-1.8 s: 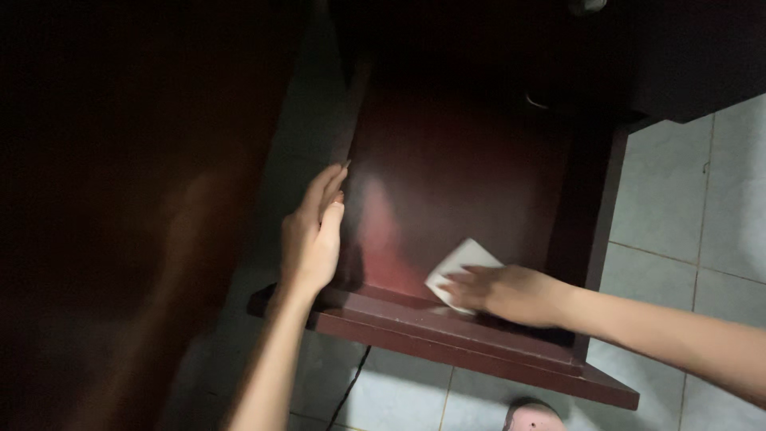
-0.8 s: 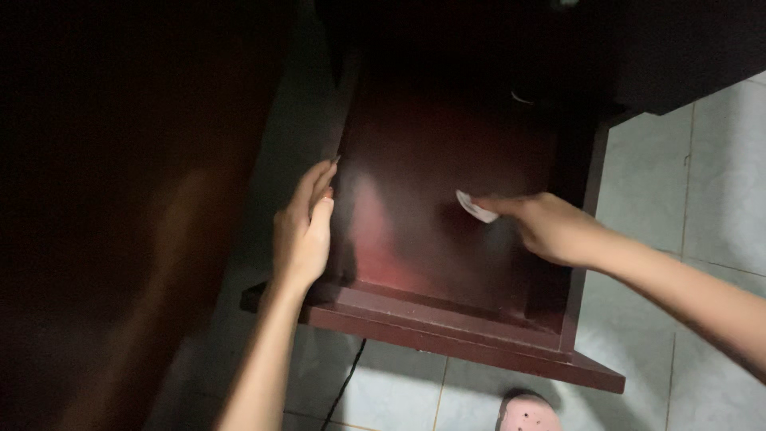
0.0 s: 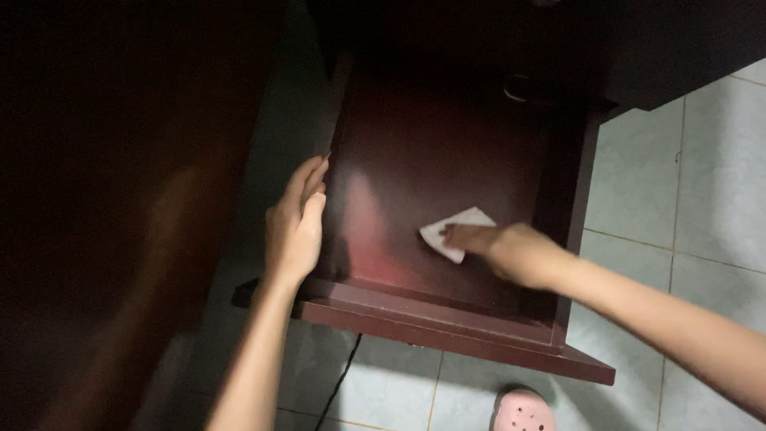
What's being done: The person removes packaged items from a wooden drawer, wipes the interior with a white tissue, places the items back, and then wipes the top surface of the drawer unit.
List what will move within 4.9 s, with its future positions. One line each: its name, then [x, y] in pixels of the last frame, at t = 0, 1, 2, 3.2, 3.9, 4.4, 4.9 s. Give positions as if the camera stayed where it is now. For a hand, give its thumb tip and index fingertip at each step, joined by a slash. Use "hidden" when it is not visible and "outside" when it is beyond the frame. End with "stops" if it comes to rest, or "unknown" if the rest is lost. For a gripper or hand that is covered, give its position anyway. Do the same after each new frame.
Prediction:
white tissue: [456, 232] [506, 167] [484, 263] [442, 268] [457, 234] [476, 205] [447, 192]
left hand: [315, 192]/[314, 158] [315, 190]/[315, 155] [317, 193]/[315, 160] [316, 193]/[315, 158] [302, 200]/[303, 171] [312, 212]/[308, 186] [318, 215]/[310, 188]
right hand: [493, 256]/[453, 241] [505, 193]/[493, 184] [508, 268]/[494, 263] [448, 253]/[434, 245] [470, 214]/[449, 204] [491, 197]/[488, 182] [461, 220]/[432, 191]

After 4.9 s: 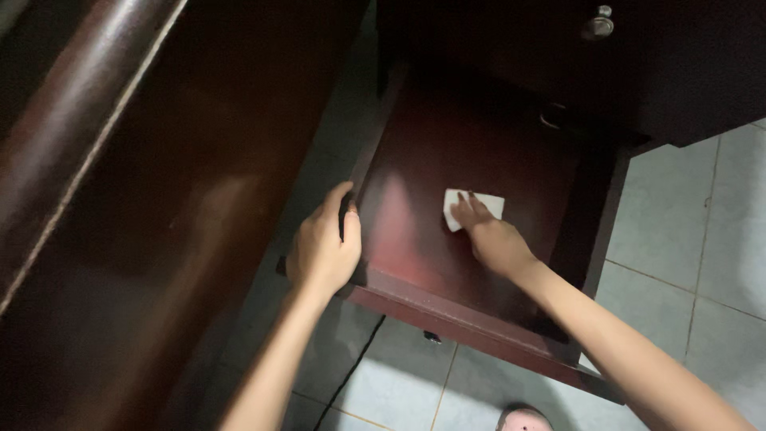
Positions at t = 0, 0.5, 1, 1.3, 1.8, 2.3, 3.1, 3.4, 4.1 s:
white tissue: [473, 208] [493, 263] [385, 239] [371, 241] [394, 244] [449, 278] [505, 290] [506, 296] [547, 317]
left hand: [352, 210]/[346, 184] [351, 209]/[343, 184] [346, 195]/[352, 173] [335, 211]/[339, 177] [333, 207]/[333, 177] [344, 204]/[333, 173] [348, 209]/[334, 177] stops
right hand: [483, 237]/[458, 205] [509, 247]/[490, 244] [413, 259]/[375, 243] [391, 266]/[354, 256] [420, 266]/[385, 254] [471, 310]/[430, 299] [527, 330]/[486, 312] [525, 333]/[486, 310] [568, 358]/[524, 337]

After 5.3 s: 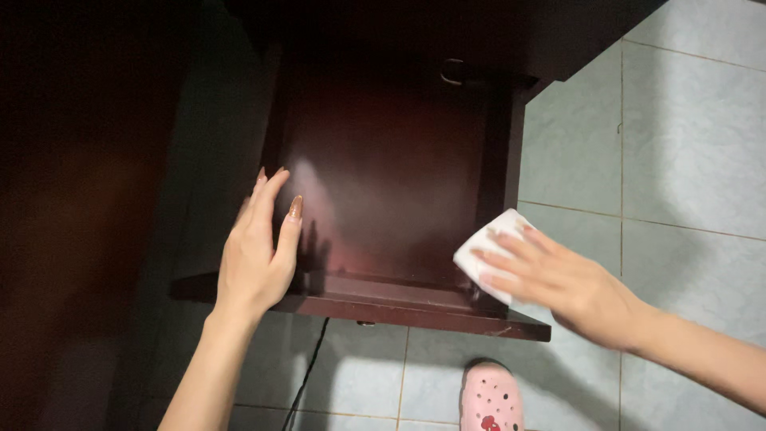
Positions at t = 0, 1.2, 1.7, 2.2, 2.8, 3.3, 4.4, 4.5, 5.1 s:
white tissue: [494, 253] [535, 202] [456, 230] [457, 244] [467, 281] [591, 225] [511, 317] [510, 317] [565, 253]
left hand: [296, 209]/[282, 174] [304, 214]/[293, 181] [410, 232]/[418, 204] [399, 233]/[420, 225] [433, 264]/[449, 252] [420, 264]/[434, 242] [390, 258]/[406, 229] [386, 256]/[402, 227] [393, 246]/[408, 219]
right hand: [536, 292]/[484, 277] [565, 200]/[547, 187] [481, 215]/[457, 205] [498, 227]/[472, 215] [481, 261]/[460, 244] [620, 245]/[614, 233] [524, 346]/[510, 329] [526, 346]/[510, 330] [584, 260]/[575, 251]

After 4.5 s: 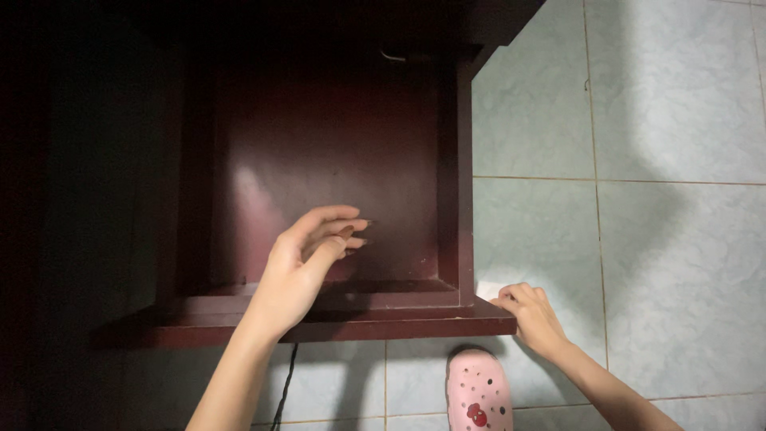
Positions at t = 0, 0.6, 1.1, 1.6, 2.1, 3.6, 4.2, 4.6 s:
white tissue: [490, 291] [536, 223] [449, 245] [423, 234] [407, 235] [514, 157] [506, 170] [502, 170]
left hand: [338, 243]/[354, 212] [342, 232]/[356, 203] [406, 228]/[428, 204] [398, 223]/[422, 206] [400, 218]/[413, 203] [346, 181]/[359, 169] [344, 185]/[352, 172] [331, 181]/[337, 167]
right hand: [508, 318]/[491, 304] [553, 225]/[545, 217] [479, 224]/[458, 217] [463, 238]/[451, 214] [430, 270]/[416, 236] [515, 170]/[515, 174] [501, 183]/[513, 188] [510, 184]/[529, 181]

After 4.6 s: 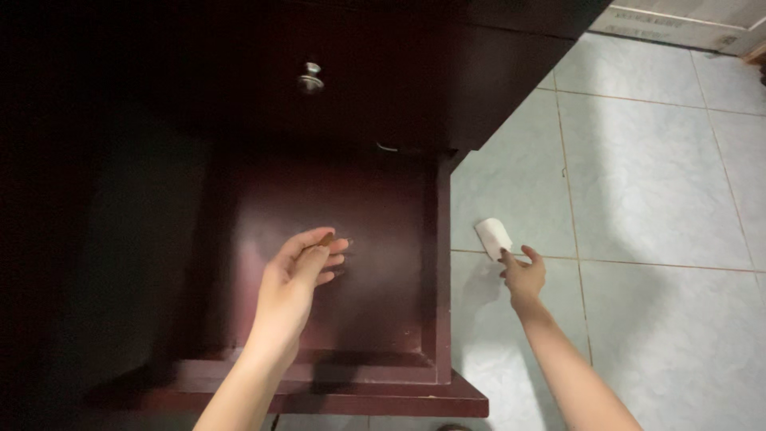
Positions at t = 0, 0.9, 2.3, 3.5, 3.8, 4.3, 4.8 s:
white tissue: [493, 237] [391, 309] stops
left hand: [324, 245]/[331, 232] [227, 126]/[219, 132] unknown
right hand: [504, 252]/[522, 248] [514, 122]/[505, 154] unknown

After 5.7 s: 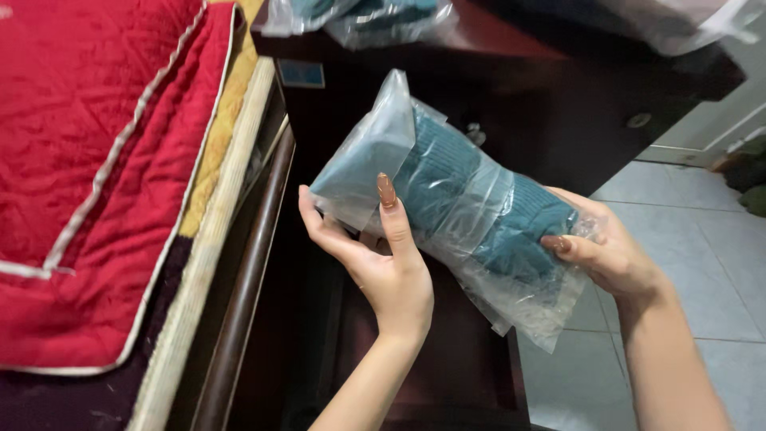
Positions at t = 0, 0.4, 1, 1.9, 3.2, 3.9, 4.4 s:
dark teal ribbed garment in clear bag: [461, 206] [434, 255] [412, 279] [406, 234] [378, 250] stops
blue garment in clear bag with black lettering: [357, 17] [357, 17] [357, 17] [357, 17] [357, 17] outside [398, 5]
left hand: [393, 203]/[304, 192] [383, 252]/[325, 245] [376, 276]/[347, 285] [369, 256]/[353, 243] [331, 46]/[340, 29] outside [313, 72]/[304, 49]
right hand: [554, 246]/[518, 192] [502, 243]/[481, 234] [460, 270]/[451, 281] [445, 230]/[442, 231] [487, 101]/[478, 129] outside/[382, 0] [435, 21]/[443, 11]

